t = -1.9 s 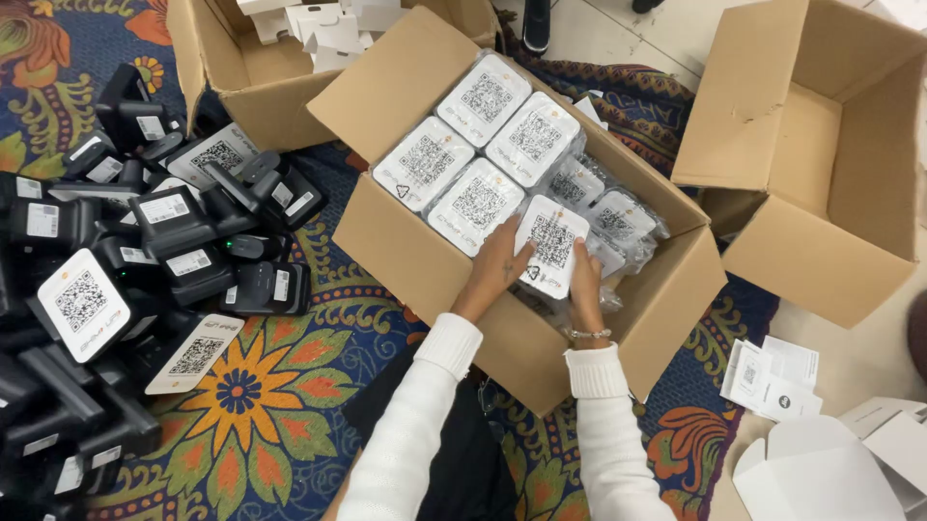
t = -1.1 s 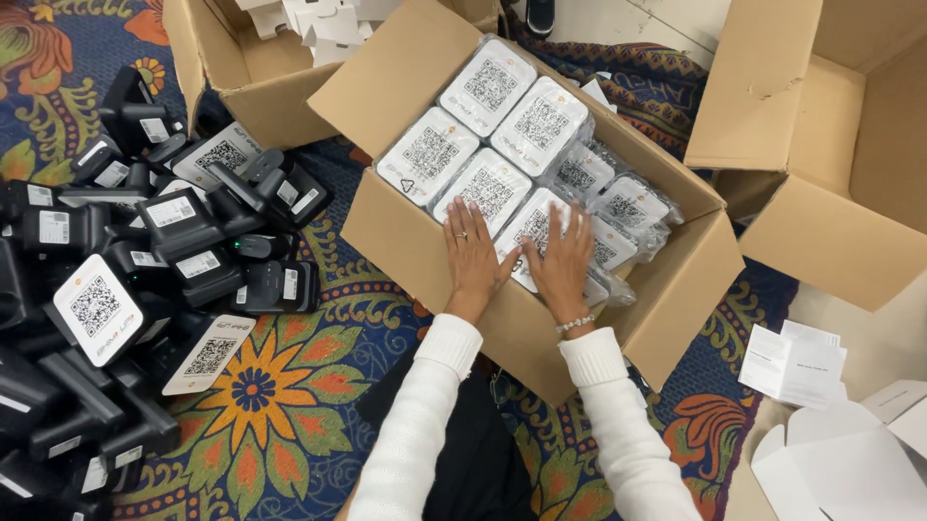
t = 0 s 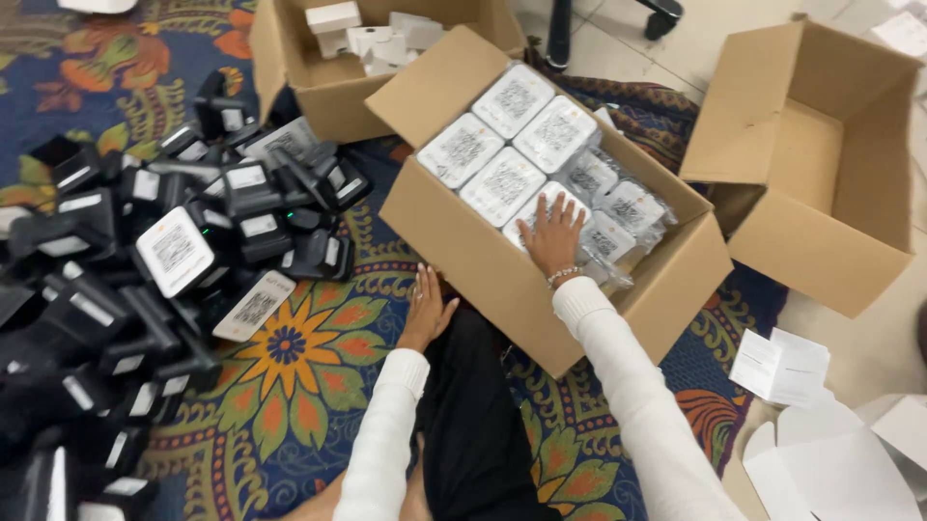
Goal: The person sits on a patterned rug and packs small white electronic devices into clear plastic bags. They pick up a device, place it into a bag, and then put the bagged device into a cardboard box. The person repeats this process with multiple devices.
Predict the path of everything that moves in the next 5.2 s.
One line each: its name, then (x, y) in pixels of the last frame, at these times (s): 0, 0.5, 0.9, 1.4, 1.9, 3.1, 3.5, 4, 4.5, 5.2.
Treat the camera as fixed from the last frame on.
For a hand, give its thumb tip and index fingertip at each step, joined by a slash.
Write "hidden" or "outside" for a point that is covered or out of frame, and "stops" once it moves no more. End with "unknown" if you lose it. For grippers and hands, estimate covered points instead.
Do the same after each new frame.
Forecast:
white QR-code device with black base: hidden (163, 494) (163, 494) (160, 497) (263, 437) (312, 419) stops
clear plastic bag: hidden hidden hidden hidden hidden hidden hidden outside (308, 443) (336, 438)
left hand: (455, 297)/(427, 265) (308, 444)/(279, 426) (226, 499)/(186, 498) (164, 498)/(126, 501) (252, 458)/(239, 437) outside outside outside (356, 469)/(366, 452) (357, 472)/(316, 415)
right hand: (520, 221)/(544, 193) (401, 311)/(417, 280) (343, 463)/(316, 428) (343, 481)/(314, 432) (318, 372)/(324, 371) outside outside outside (351, 442)/(323, 400) (361, 397)/(359, 390)

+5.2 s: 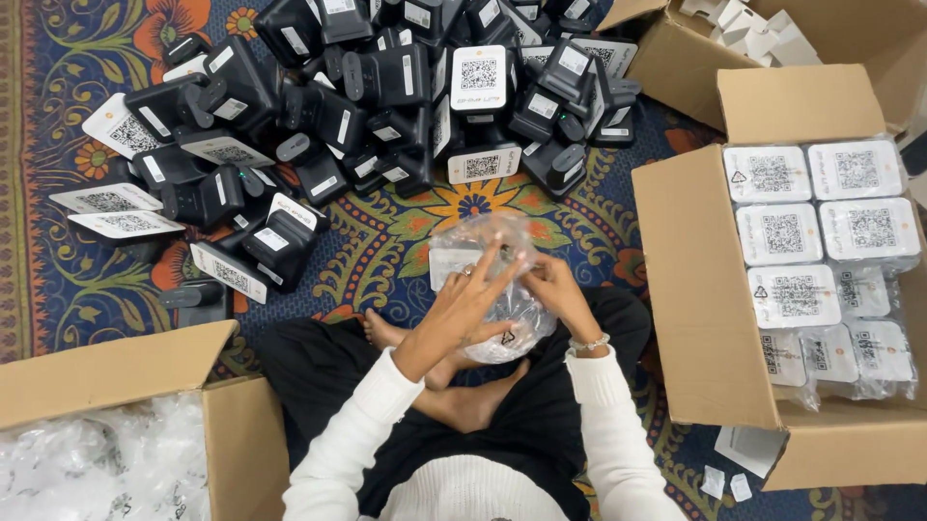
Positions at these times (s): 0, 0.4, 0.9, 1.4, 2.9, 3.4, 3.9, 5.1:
clear plastic bag: (492, 289) (477, 303) (476, 319) (479, 345) outside outside outside hidden
left hand: (510, 324)/(520, 259) (496, 275)/(488, 252) (478, 276)/(479, 269) (456, 257)/(461, 262) (307, 333)/(292, 322) (158, 443)/(147, 434) (184, 504)/(175, 501) (498, 357)/(476, 281)
right hand: (519, 277)/(518, 271) (538, 260)/(519, 252) (501, 270)/(499, 262) (502, 276)/(503, 256) (454, 318)/(451, 314) (400, 342)/(397, 338) (362, 398)/(356, 390) (528, 269)/(532, 257)

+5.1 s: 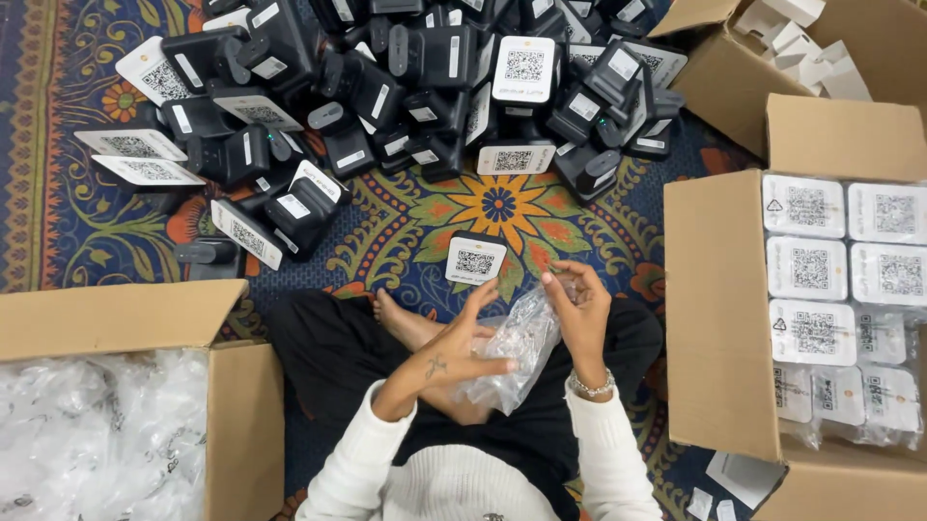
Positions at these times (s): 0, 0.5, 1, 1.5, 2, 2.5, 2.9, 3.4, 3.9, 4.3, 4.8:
clear plastic bag: (516, 347) (491, 323) (503, 322) (503, 316) (522, 307) (520, 328) (518, 337) (519, 336) (500, 336) (510, 307) (501, 277)
left hand: (507, 361)/(494, 281) (461, 305)/(455, 292) (452, 297)/(452, 288) (468, 312)/(459, 285) (484, 323)/(477, 296) (472, 307)/(470, 291) (504, 315)/(499, 305) (493, 326)/(493, 316) (443, 277)/(432, 273) (494, 216)/(500, 221) (427, 184)/(439, 189)
right hand: (547, 275)/(553, 265) (553, 272)/(561, 256) (566, 265)/(565, 261) (577, 259)/(573, 260) (594, 262)/(596, 265) (576, 267)/(579, 271) (567, 275)/(570, 277) (574, 272)/(576, 274) (557, 275)/(559, 275) (566, 264)/(563, 235) (554, 340)/(569, 299)

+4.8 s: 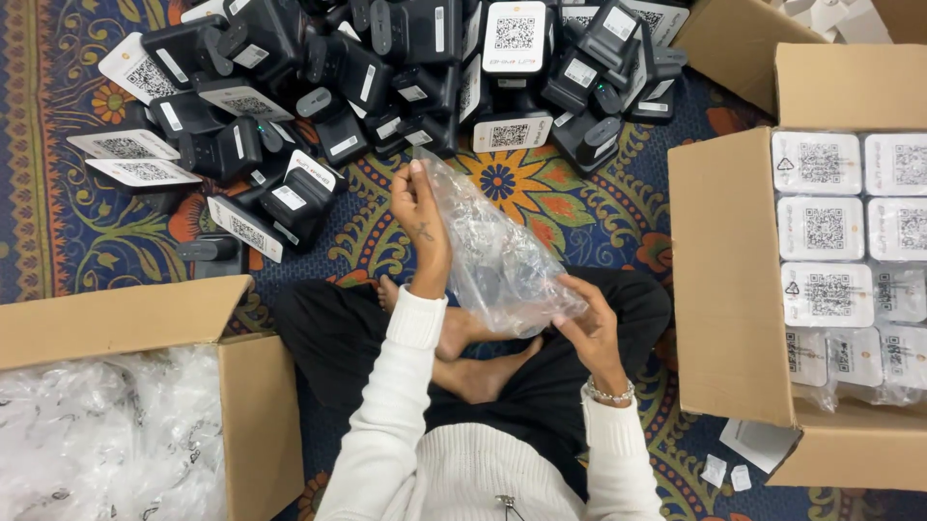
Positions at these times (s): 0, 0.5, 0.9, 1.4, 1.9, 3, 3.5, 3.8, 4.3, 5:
clear plastic bag: (497, 258) (498, 259) (503, 270) (492, 263) (477, 272) (494, 307) (511, 316) (499, 327) (499, 287) (471, 301)
left hand: (416, 166)/(429, 170) (418, 177)/(428, 182) (409, 200)/(410, 201) (427, 255)/(435, 253) (433, 265)/(426, 252) (419, 315)/(426, 304) (433, 339)/(450, 314) (445, 283)/(445, 260) (428, 278)/(431, 262) (398, 291)/(432, 269)
right hand: (553, 319)/(567, 277) (576, 279)/(568, 269) (605, 267)/(602, 251) (552, 243)/(562, 234) (509, 286)/(533, 269) (566, 291)/(571, 268) (584, 294)/(582, 275) (543, 289)/(526, 288) (478, 320)/(534, 252) (527, 302)/(526, 276)

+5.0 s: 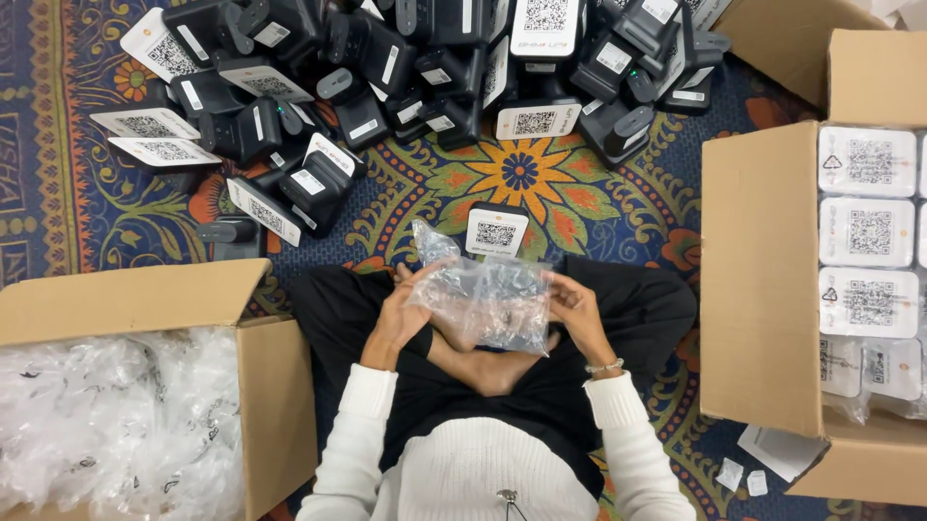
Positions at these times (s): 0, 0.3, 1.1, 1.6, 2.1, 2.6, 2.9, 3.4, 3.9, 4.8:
white QR-code device with black base: (495, 233) (495, 233) (495, 233) (495, 233) (495, 233) (495, 233) (493, 229) (574, 246) (528, 261) (491, 266)
clear plastic bag: (484, 297) (485, 288) (402, 303) (394, 277) (368, 253) (376, 269) (392, 250) (400, 247) (415, 237) (485, 248)
left hand: (411, 285)/(446, 263) (413, 292)/(422, 270) (504, 292)/(499, 262) (486, 269)/(475, 242) (442, 214)/(428, 200) (461, 249)/(459, 232) (454, 246)/(459, 215) (460, 256)/(474, 208) (481, 263)/(502, 209) (540, 319)/(562, 290)
right hand: (542, 299)/(542, 273) (567, 279)/(570, 253) (501, 262)/(502, 227) (483, 265)/(489, 221) (458, 277)/(467, 228) (469, 264)/(468, 221) (491, 219)/(495, 181) (604, 242)/(585, 238) (556, 254)/(542, 246) (534, 304)/(544, 281)

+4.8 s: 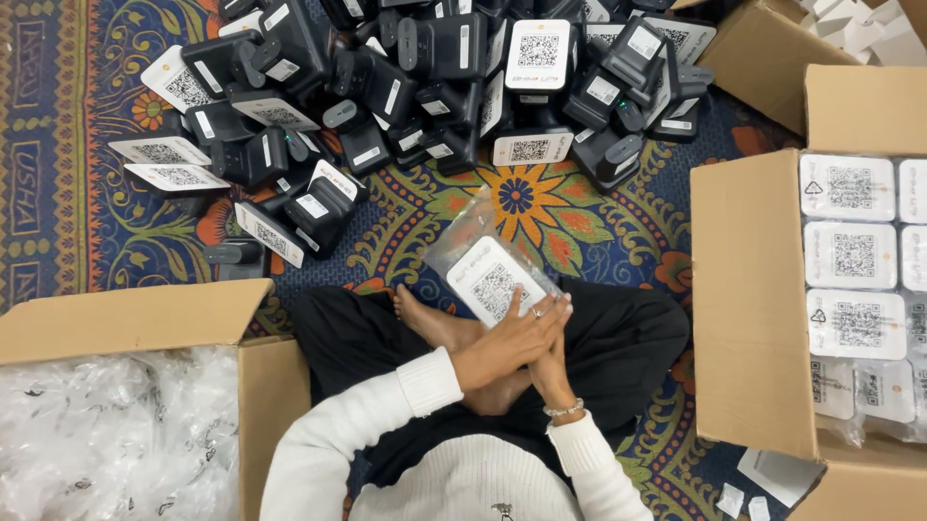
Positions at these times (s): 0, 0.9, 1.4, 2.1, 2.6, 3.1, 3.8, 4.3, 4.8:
white QR-code device with black base: (494, 285) (500, 253) (506, 259) (512, 275) (499, 291) (490, 288) (485, 286) (547, 249) (708, 407)
clear plastic bag: (488, 268) (500, 265) (506, 271) (512, 275) (499, 290) (487, 290) (475, 283) (518, 224) (661, 394)
left hand: (542, 337)/(563, 308) (500, 313)/(509, 299) (465, 290)/(463, 277) (471, 288)/(466, 279) (474, 271)/(470, 260) (468, 284)/(475, 247) (436, 260)/(456, 273) (477, 242)/(500, 213) (687, 380)/(732, 320)
right hand: (537, 323)/(546, 301) (513, 284)/(499, 275) (526, 316)/(548, 267) (545, 285)/(559, 280) (548, 291)/(550, 258) (513, 292)/(516, 255) (499, 271)/(518, 271) (572, 253)/(582, 224) (697, 358)/(678, 340)

